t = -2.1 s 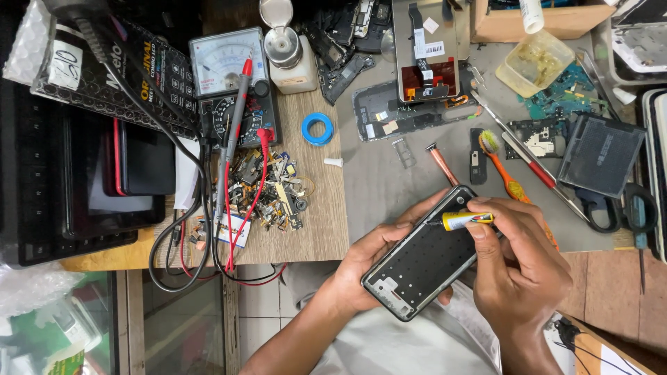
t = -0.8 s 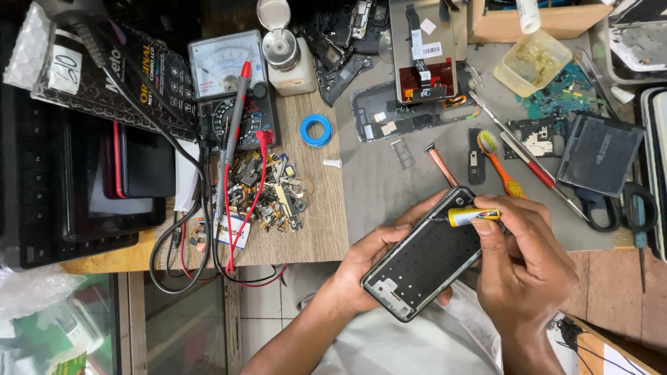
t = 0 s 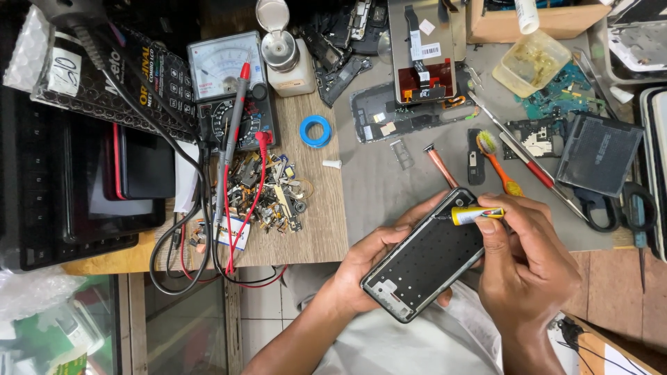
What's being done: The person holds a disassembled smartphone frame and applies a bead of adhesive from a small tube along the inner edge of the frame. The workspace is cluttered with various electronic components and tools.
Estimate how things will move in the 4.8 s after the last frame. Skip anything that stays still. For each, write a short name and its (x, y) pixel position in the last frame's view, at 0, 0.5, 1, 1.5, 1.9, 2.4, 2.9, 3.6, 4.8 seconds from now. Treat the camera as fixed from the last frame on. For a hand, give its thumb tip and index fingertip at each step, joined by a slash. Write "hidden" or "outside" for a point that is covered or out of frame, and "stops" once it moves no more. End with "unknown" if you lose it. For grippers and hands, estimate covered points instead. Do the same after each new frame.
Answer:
yellow adhesive tube: (473, 215) (477, 213) (479, 211) (481, 210) (484, 209) (488, 208) (491, 207) (492, 208) (498, 204)
right hand: (486, 214)/(485, 203) (489, 213)/(488, 200) (494, 212)/(492, 198) (496, 210)/(494, 197) (499, 209)/(499, 196) (502, 208)/(500, 195) (506, 207)/(504, 194) (505, 207)/(504, 194) (510, 204)/(509, 191)

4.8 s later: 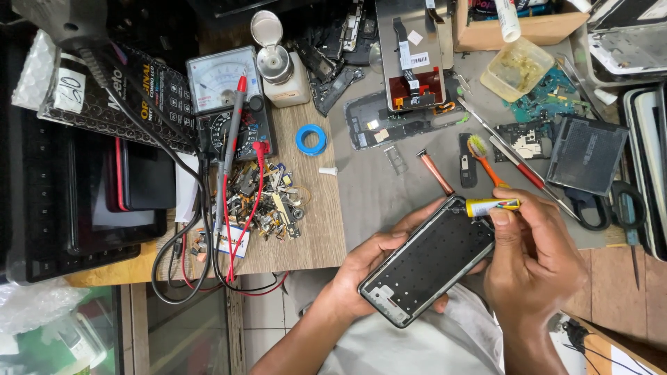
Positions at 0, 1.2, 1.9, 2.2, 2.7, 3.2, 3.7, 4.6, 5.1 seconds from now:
black smartphone frame: (427, 262) (428, 262) (428, 262) (429, 262) (429, 263) (430, 266) (428, 270) (414, 281) (412, 286)
yellow adhesive tube: (489, 206) (493, 204) (497, 202) (498, 202) (500, 202) (493, 204) (487, 209) (445, 230) (436, 233)
left hand: (406, 237)/(447, 205) (406, 235)/(448, 205) (405, 234)/(447, 204) (405, 235)/(448, 203) (405, 237)/(447, 203) (404, 241)/(441, 205) (401, 248)/(434, 208) (391, 227)/(411, 213) (388, 218)/(410, 219)
right hand: (501, 206)/(500, 193) (507, 204)/(507, 193) (510, 202)/(509, 191) (511, 203)/(511, 192) (511, 203)/(513, 190) (506, 207)/(508, 194) (500, 211)/(502, 198) (457, 233)/(467, 224) (447, 235)/(456, 226)

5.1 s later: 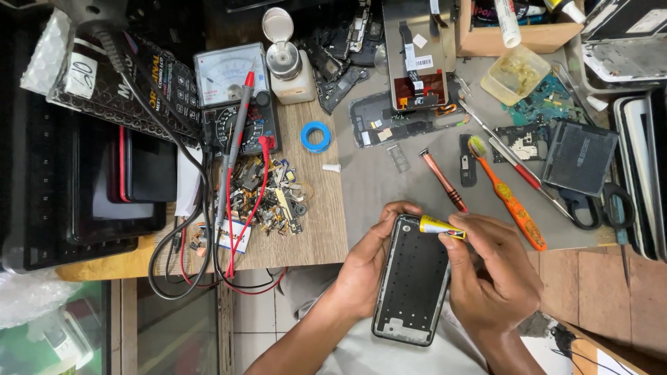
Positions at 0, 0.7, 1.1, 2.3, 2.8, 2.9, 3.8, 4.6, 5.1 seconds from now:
yellow adhesive tube: (439, 227) (434, 233) (429, 240) (430, 243) (432, 244) (433, 245) (435, 245) (439, 248) (443, 248)
left hand: (391, 214)/(412, 215) (390, 218)/(410, 221) (388, 223)/(419, 221) (385, 226)/(416, 224) stops
right hand: (450, 230)/(459, 220) (446, 234)/(455, 229) (438, 239)/(447, 238) (437, 243)/(447, 237) (441, 244)/(450, 239) (441, 244)/(450, 238) (444, 244)/(452, 240) (449, 247)/(458, 244) (451, 248)/(462, 242)

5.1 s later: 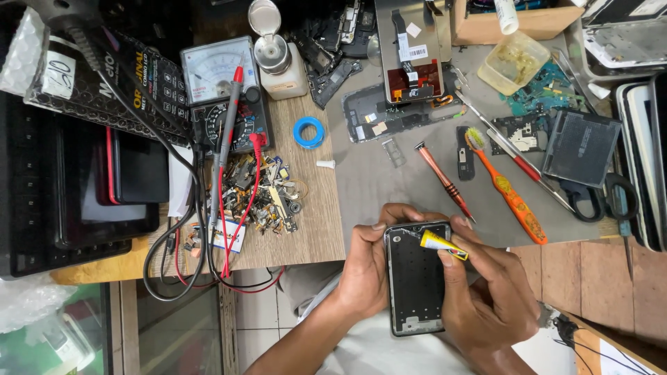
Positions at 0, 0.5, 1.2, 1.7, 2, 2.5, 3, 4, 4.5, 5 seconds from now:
yellow adhesive tube: (440, 244) (438, 244) (440, 245) (443, 244) (444, 244) (446, 245) (506, 235) (445, 245) (439, 243) (438, 243)
right hand: (449, 243)/(459, 238) (446, 244)/(457, 238) (449, 246)/(461, 238) (452, 244)/(462, 238) (454, 245)/(462, 238) (453, 246)/(465, 238) (513, 244)/(525, 232) (442, 246)/(457, 239) (439, 244)/(453, 235) (437, 242)/(451, 232)

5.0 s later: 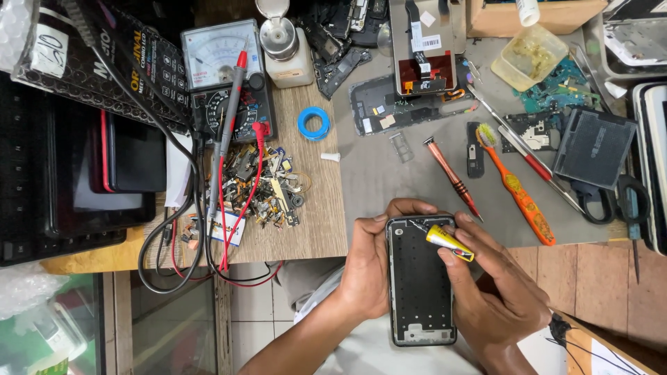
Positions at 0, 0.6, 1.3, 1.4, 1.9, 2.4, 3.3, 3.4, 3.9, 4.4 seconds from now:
yellow adhesive tube: (446, 242) (450, 240) (453, 239) (453, 240) (454, 241) (456, 240) (455, 240) (455, 240) (458, 240) (462, 241)
right hand: (444, 241)/(460, 231) (448, 241)/(464, 232) (453, 239)/(464, 232) (452, 240)/(464, 231) (453, 241)/(468, 231) (455, 241)/(469, 230) (456, 242)/(469, 231) (455, 243)/(471, 231) (457, 243)/(473, 231) (461, 242)/(475, 231)

